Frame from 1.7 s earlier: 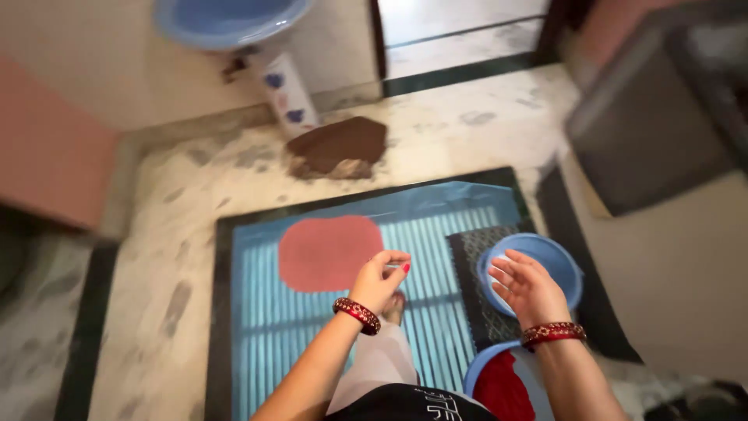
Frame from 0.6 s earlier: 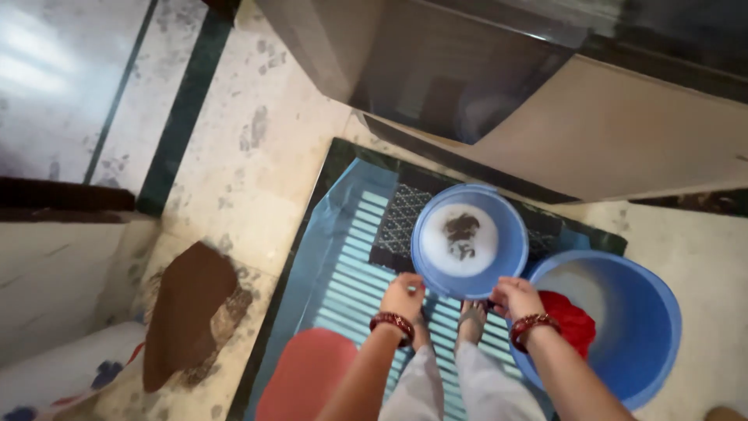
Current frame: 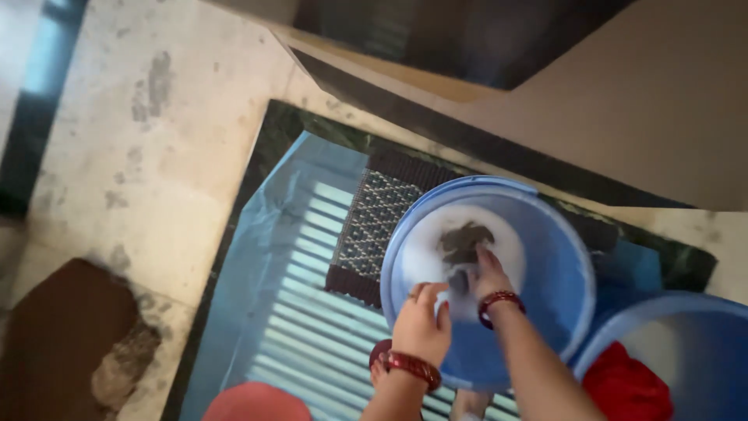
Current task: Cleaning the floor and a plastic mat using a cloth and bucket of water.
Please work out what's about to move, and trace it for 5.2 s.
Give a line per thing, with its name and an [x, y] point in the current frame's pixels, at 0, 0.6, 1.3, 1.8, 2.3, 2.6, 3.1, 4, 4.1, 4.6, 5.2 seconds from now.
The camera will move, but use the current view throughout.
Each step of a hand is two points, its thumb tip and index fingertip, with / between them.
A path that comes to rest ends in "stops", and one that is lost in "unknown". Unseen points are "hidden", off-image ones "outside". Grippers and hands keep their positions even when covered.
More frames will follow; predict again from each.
grey-brown cleaning cloth: [464, 246] [462, 248] [481, 256] [488, 265] [527, 321] [514, 316] [505, 303] [535, 312] [532, 291] [506, 287] [490, 267]
left hand: [443, 304]/[445, 284] [467, 283]/[467, 265] [466, 285]/[463, 267] [459, 273]/[446, 275] [473, 263]/[484, 269] [500, 286]/[511, 291] [502, 321]/[522, 322] unknown
right hand: [469, 269]/[478, 245] [468, 260]/[479, 252] [455, 272]/[464, 261] [522, 311]/[524, 297] [587, 346]/[587, 342] [523, 271]/[501, 285] [509, 242]/[505, 242] [593, 282]/[508, 248] [581, 278]/[506, 236] [479, 282]/[488, 261] [475, 257]/[486, 250]

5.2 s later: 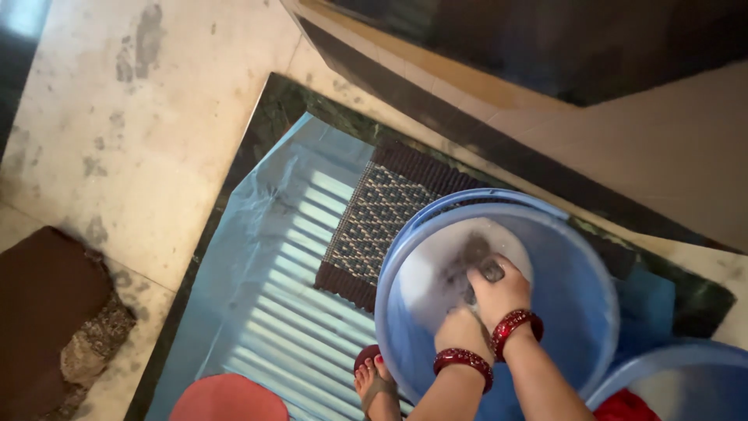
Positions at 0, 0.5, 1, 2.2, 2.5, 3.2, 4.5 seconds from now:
grey-brown cleaning cloth: [485, 281] [519, 318] [533, 370] hidden hidden hidden outside
left hand: [483, 330]/[469, 317] [559, 391]/[493, 346] outside/[485, 393] outside/[546, 343] unknown
right hand: [471, 270]/[482, 262] [553, 308]/[555, 285] [611, 372]/[581, 335] unknown

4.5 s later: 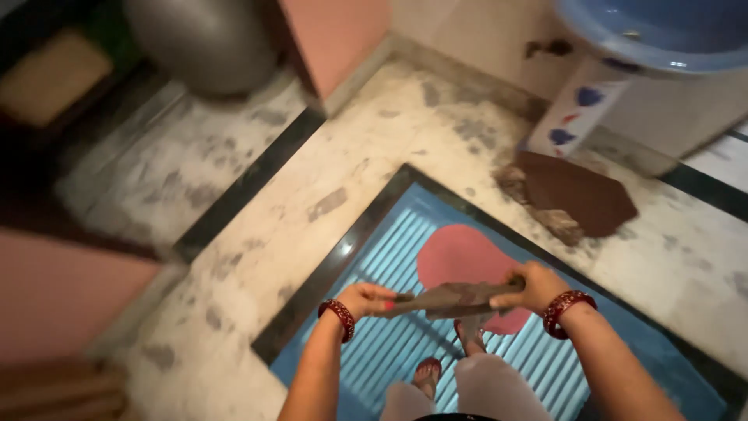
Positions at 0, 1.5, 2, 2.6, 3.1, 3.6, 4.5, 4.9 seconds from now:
grey-brown cleaning cloth: [456, 301] [349, 299] [306, 308] [376, 259] [430, 200] [370, 240] [374, 243] [371, 248]
left hand: [387, 310]/[389, 296] [326, 367]/[300, 362] [327, 349]/[292, 345] [322, 363]/[290, 360] [381, 287]/[359, 275] [382, 284]/[358, 272] [375, 278]/[358, 274] [388, 253]/[377, 237]
right hand: [500, 300]/[510, 285] [361, 303]/[377, 283] [299, 333]/[298, 326] [390, 254]/[376, 243] [410, 219]/[410, 209] [386, 237]/[372, 225] [398, 224]/[397, 217] [387, 230]/[383, 220]

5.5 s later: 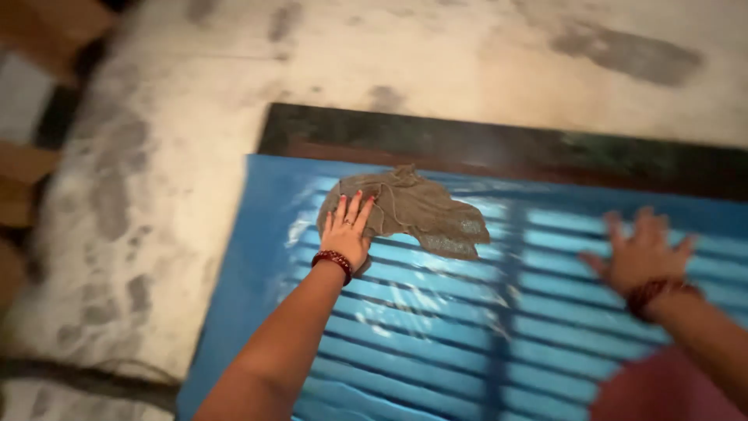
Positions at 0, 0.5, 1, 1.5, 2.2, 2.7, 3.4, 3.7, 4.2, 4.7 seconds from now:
grey-brown cleaning cloth: [403, 210] [258, 186] [310, 222] [125, 318] [361, 344] outside outside [498, 290] [587, 373] outside
left hand: [366, 237]/[373, 197] [267, 208]/[255, 195] [329, 271]/[339, 248] [126, 326]/[98, 313] [330, 351]/[306, 331] [295, 331]/[292, 321] [317, 300]/[310, 295] [382, 295]/[336, 263] [423, 305]/[420, 257] [585, 417]/[564, 367]
right hand: [578, 257]/[610, 222] [441, 281]/[450, 223] [418, 328]/[406, 277] [419, 286]/[409, 247] [400, 341]/[361, 319] outside outside [540, 298]/[528, 277] [545, 394]/[556, 381] outside

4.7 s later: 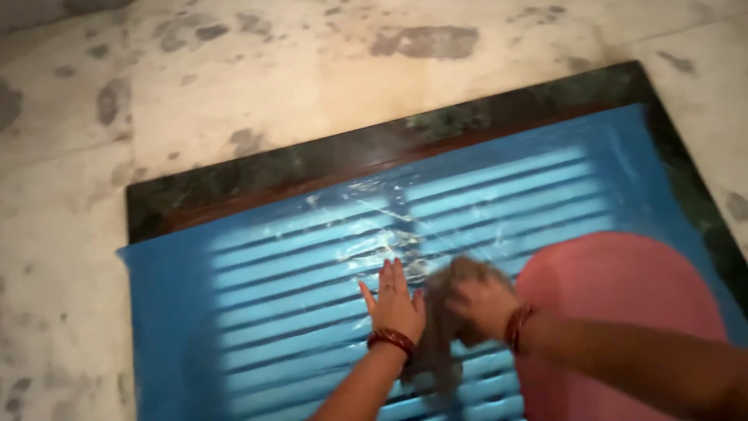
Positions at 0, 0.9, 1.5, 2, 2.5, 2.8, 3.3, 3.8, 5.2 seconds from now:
grey-brown cleaning cloth: [450, 322] [579, 304] [579, 304] [579, 304] [581, 284] [534, 278] outside [564, 263] [739, 289]
pink oval mat with black backing: [619, 306] [611, 352] [689, 338] outside outside stops
left hand: [419, 296]/[397, 262] [508, 350]/[494, 350] [600, 321]/[596, 312] outside [469, 277]/[459, 266] [429, 268]/[409, 252] [399, 257]/[383, 246] [478, 297]/[452, 263] [565, 339]/[549, 279]
right hand: [462, 325]/[443, 308] [686, 347]/[719, 335] [632, 373]/[652, 326] outside [514, 339]/[509, 303] [467, 286]/[455, 276] [671, 255]/[632, 250] [489, 281]/[494, 245] [718, 301]/[720, 277]

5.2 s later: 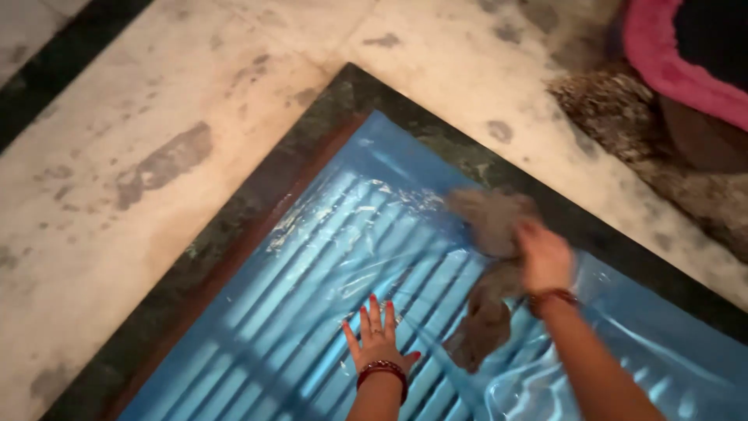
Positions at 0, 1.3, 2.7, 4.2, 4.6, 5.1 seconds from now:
grey-brown cleaning cloth: [491, 260] [375, 244] [370, 218] [498, 396] [612, 246] outside
left hand: [420, 357]/[386, 303] [308, 319]/[292, 287] [305, 379]/[280, 347] [299, 357]/[273, 327] [297, 347]/[271, 317] [516, 396]/[478, 369]
right hand: [526, 246]/[517, 223] [414, 195]/[397, 181] [421, 237]/[405, 228] [501, 395]/[487, 370] [586, 260]/[573, 238] outside

